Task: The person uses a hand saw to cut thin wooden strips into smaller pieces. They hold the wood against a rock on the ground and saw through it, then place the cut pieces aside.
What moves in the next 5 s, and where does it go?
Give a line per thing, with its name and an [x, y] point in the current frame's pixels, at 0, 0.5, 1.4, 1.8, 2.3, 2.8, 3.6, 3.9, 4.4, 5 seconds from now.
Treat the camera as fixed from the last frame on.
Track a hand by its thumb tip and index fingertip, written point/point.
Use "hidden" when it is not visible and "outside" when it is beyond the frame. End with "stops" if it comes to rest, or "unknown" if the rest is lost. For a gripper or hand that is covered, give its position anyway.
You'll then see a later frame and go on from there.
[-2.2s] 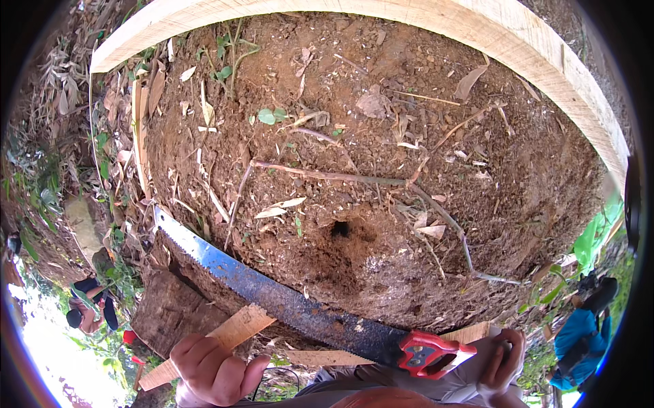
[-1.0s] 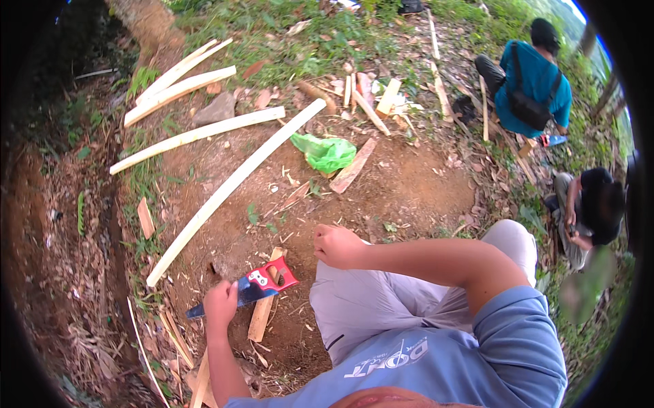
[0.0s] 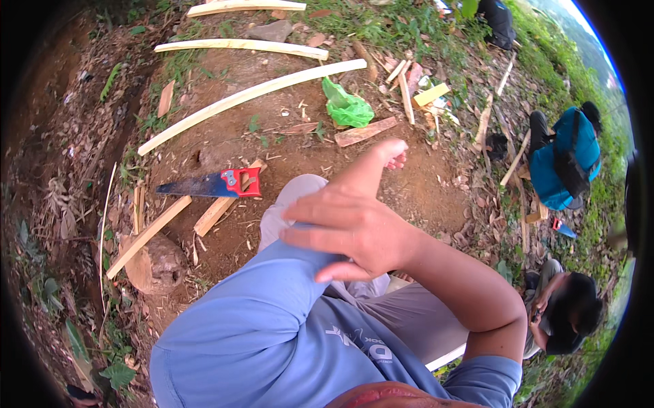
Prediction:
left hand: [404, 158]/[404, 157] [389, 169]/[391, 165] [309, 205]/[291, 192] [214, 230]/[226, 233] [81, 271]/[84, 268] [149, 240]/[149, 240] [147, 252]/[147, 253] [130, 246]/[133, 246] [128, 240]/[129, 234] [155, 246]/[146, 237]
right hand: [329, 217]/[319, 177] [321, 248]/[303, 208] [458, 168]/[459, 170] [471, 177]/[472, 189] [473, 191]/[477, 205] [487, 242]/[492, 255] [462, 259]/[472, 270] [467, 254]/[476, 265] [415, 219]/[437, 216] [255, 178]/[261, 177]

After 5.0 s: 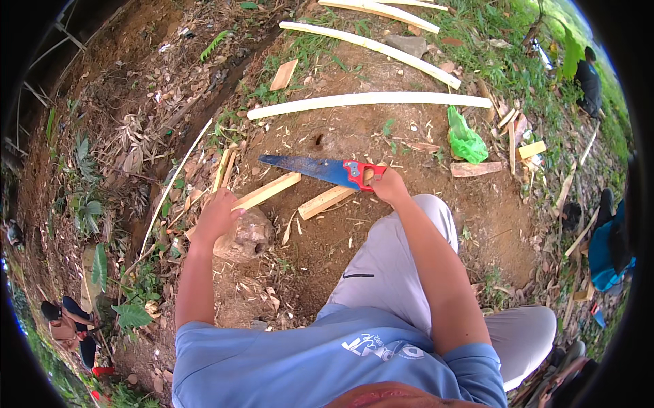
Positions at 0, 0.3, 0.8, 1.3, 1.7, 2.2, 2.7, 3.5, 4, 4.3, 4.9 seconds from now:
hand saw with red handle: [327, 170] [362, 157] [381, 141] [374, 147] [366, 148] [303, 137] [264, 143] [264, 142] [285, 155] [318, 168] [312, 169]
short pale wooden strip: [243, 204] [248, 189] [267, 171] [268, 173] stops
left hand: [244, 214]/[236, 203] [244, 199]/[237, 190] [266, 181]/[261, 169] [274, 184]/[262, 174] [271, 183]/[263, 178] stops
right hand: [369, 182]/[374, 182] [405, 169]/[406, 158] [416, 167]/[419, 155] [410, 157]/[408, 157] [403, 161]/[395, 154] [328, 143]/[325, 134] [279, 144]/[278, 140] [284, 148]/[280, 141] [311, 158]/[304, 151] [357, 168]/[347, 163] [350, 171]/[343, 165]

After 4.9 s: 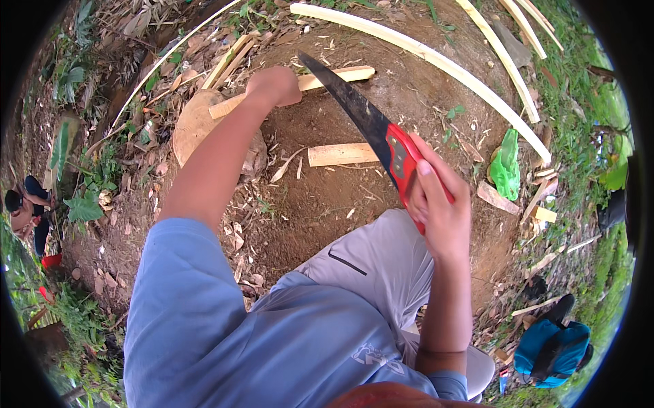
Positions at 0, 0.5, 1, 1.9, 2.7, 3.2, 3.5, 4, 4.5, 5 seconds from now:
hand saw with red handle: [374, 126] [309, 45] [390, 144] [342, 95] [311, 48] [364, 120] [354, 110] [353, 109] [354, 113] [356, 118]
right hand: [421, 161]/[411, 140] [335, 66]/[332, 53] [452, 203]/[442, 174] [380, 137]/[377, 114] [342, 68]/[339, 55] [399, 183]/[403, 147] [387, 191]/[396, 134] [391, 189]/[397, 134] [384, 182]/[395, 138] [390, 170]/[392, 147]

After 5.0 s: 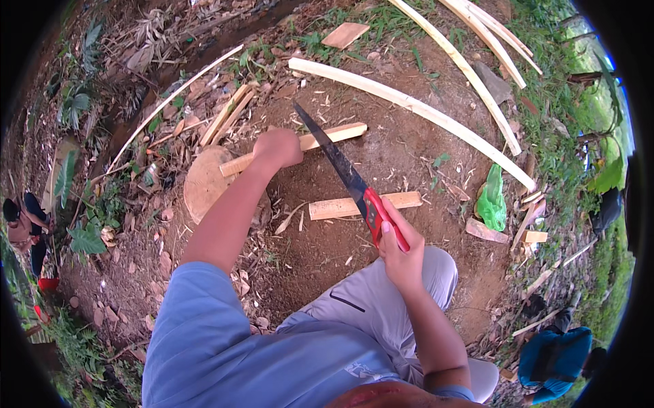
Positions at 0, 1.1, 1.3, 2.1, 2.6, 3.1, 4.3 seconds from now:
hand saw with red handle: [350, 177] [370, 199] [322, 131] [368, 195] [320, 127] [378, 194] [318, 126]
right hand: [381, 222]/[382, 201] [416, 254]/[412, 233] [355, 167]/[353, 153] [413, 240]/[409, 219] [347, 159]/[345, 145] [428, 242]/[419, 224] [350, 156]/[349, 143]

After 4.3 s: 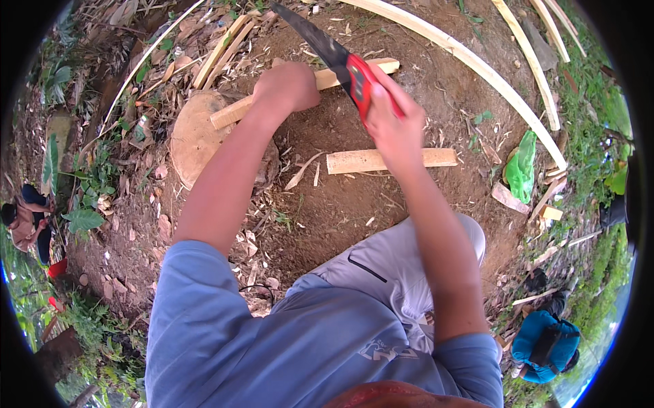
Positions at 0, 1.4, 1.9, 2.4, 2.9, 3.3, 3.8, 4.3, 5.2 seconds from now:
hand saw with red handle: [337, 59] [319, 43] [400, 161] [409, 163] [386, 147] [324, 47] [390, 148] [325, 41] [403, 161]
right hand: [381, 101]/[378, 83] [353, 75]/[349, 58] [449, 236]/[447, 206] [479, 247]/[475, 213] [433, 226]/[430, 196] [354, 78]/[352, 61] [435, 210]/[431, 183] [358, 77]/[357, 62] [446, 231]/[444, 202]

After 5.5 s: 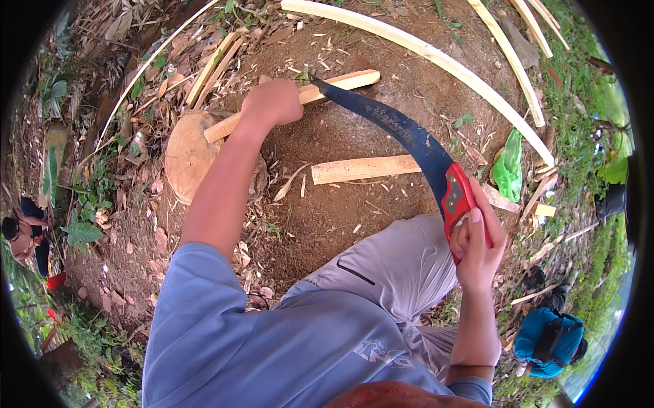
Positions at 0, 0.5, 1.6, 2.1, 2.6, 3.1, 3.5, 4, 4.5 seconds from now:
hand saw with red handle: [421, 146] [386, 167] [321, 73] [317, 66] [319, 70] [318, 71] [321, 73] [333, 94] [427, 243]
right hand: [472, 217]/[466, 189] [434, 244]/[431, 219] [345, 109]/[346, 89] [341, 107]/[342, 86] [343, 112]/[344, 89] [343, 114]/[345, 91] [344, 115]/[346, 92] [363, 136]/[364, 114] [463, 294]/[462, 268]

